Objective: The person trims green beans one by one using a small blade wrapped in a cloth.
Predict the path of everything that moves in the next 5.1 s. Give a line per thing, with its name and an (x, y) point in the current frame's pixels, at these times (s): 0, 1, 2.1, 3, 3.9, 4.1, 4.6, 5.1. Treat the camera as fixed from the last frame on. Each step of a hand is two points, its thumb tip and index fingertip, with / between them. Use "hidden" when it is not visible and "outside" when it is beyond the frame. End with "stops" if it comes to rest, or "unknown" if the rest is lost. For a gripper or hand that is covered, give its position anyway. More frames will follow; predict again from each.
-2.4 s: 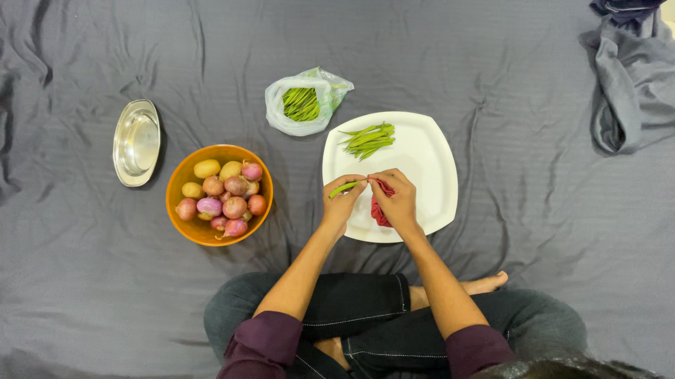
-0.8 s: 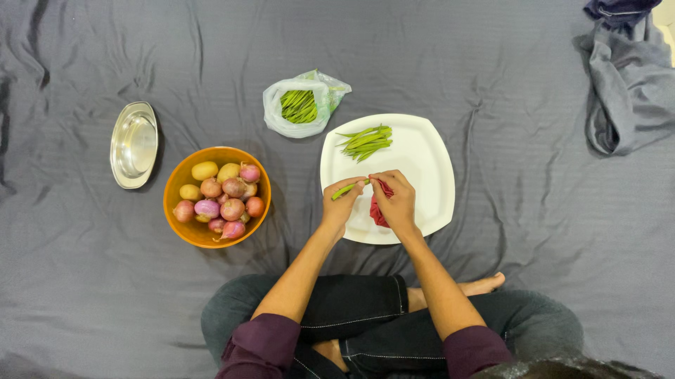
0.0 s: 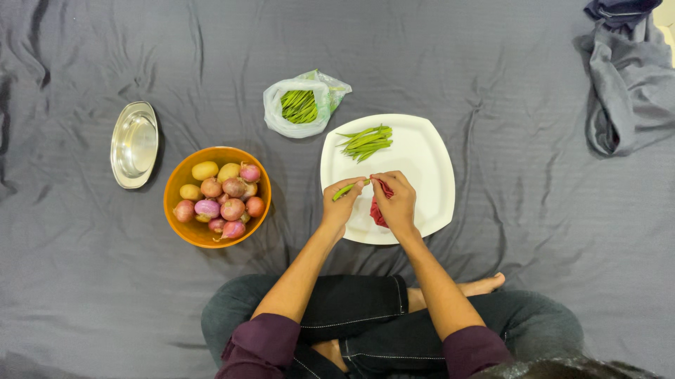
green bean: (351, 187) (349, 187) (349, 187) (350, 188) (348, 190) (345, 192) (346, 193) (370, 181)
right hand: (374, 180)/(374, 174) (365, 186)/(366, 180) (373, 181)/(373, 175) (371, 182)/(371, 175) (370, 185)/(371, 177) (362, 190)/(362, 183) (365, 189)/(366, 181) (375, 183)/(374, 174)

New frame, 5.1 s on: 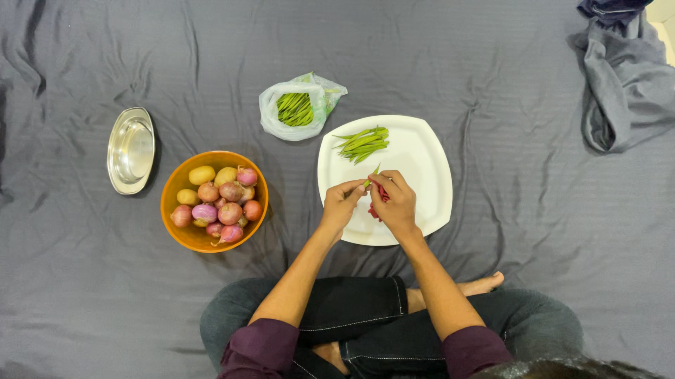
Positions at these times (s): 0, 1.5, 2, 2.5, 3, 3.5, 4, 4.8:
green bean: (368, 182) (367, 183) (371, 177) (374, 178) (381, 172) (376, 165) (373, 169) (375, 170)
right hand: (373, 183)/(372, 175) (375, 181)/(375, 175) (368, 189)/(363, 183) (373, 182)/(374, 175) (388, 173)/(385, 169) (367, 188)/(364, 181) (372, 185)/(369, 177) (367, 187)/(364, 181)

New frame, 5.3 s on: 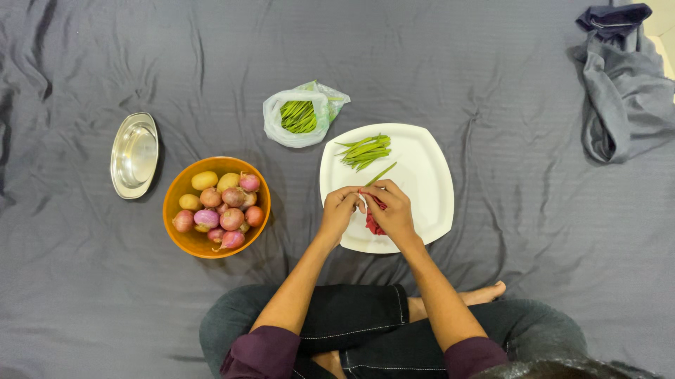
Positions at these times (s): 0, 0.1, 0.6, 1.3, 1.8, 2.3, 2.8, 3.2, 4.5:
green bean: (380, 176) (378, 176) (379, 176) (372, 181) (377, 178) (378, 180) (366, 186) (366, 187) (353, 189)

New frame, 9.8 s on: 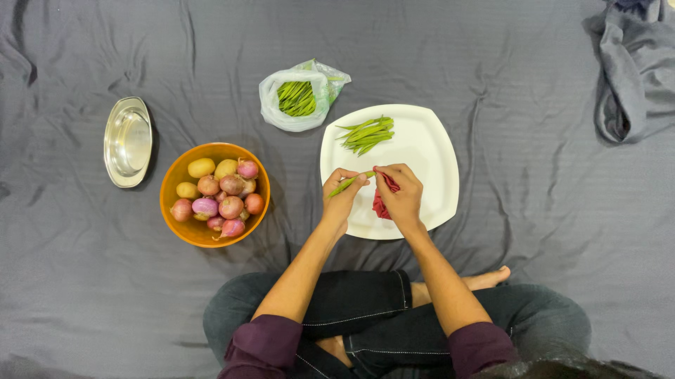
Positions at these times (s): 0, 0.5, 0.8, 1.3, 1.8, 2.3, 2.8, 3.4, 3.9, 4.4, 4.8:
green bean: (350, 182) (346, 183) (346, 182) (352, 182) (347, 184) (348, 183) (348, 183) (354, 180) (356, 179) (354, 181) (371, 175)
left hand: (364, 176)/(359, 177) (359, 174)/(358, 176) (360, 173)/(359, 176) (360, 175)/(362, 177) (360, 174)/(363, 177) (362, 175)/(368, 170) (361, 175)/(366, 168) (361, 176)/(365, 166) (359, 177)/(363, 161) stops

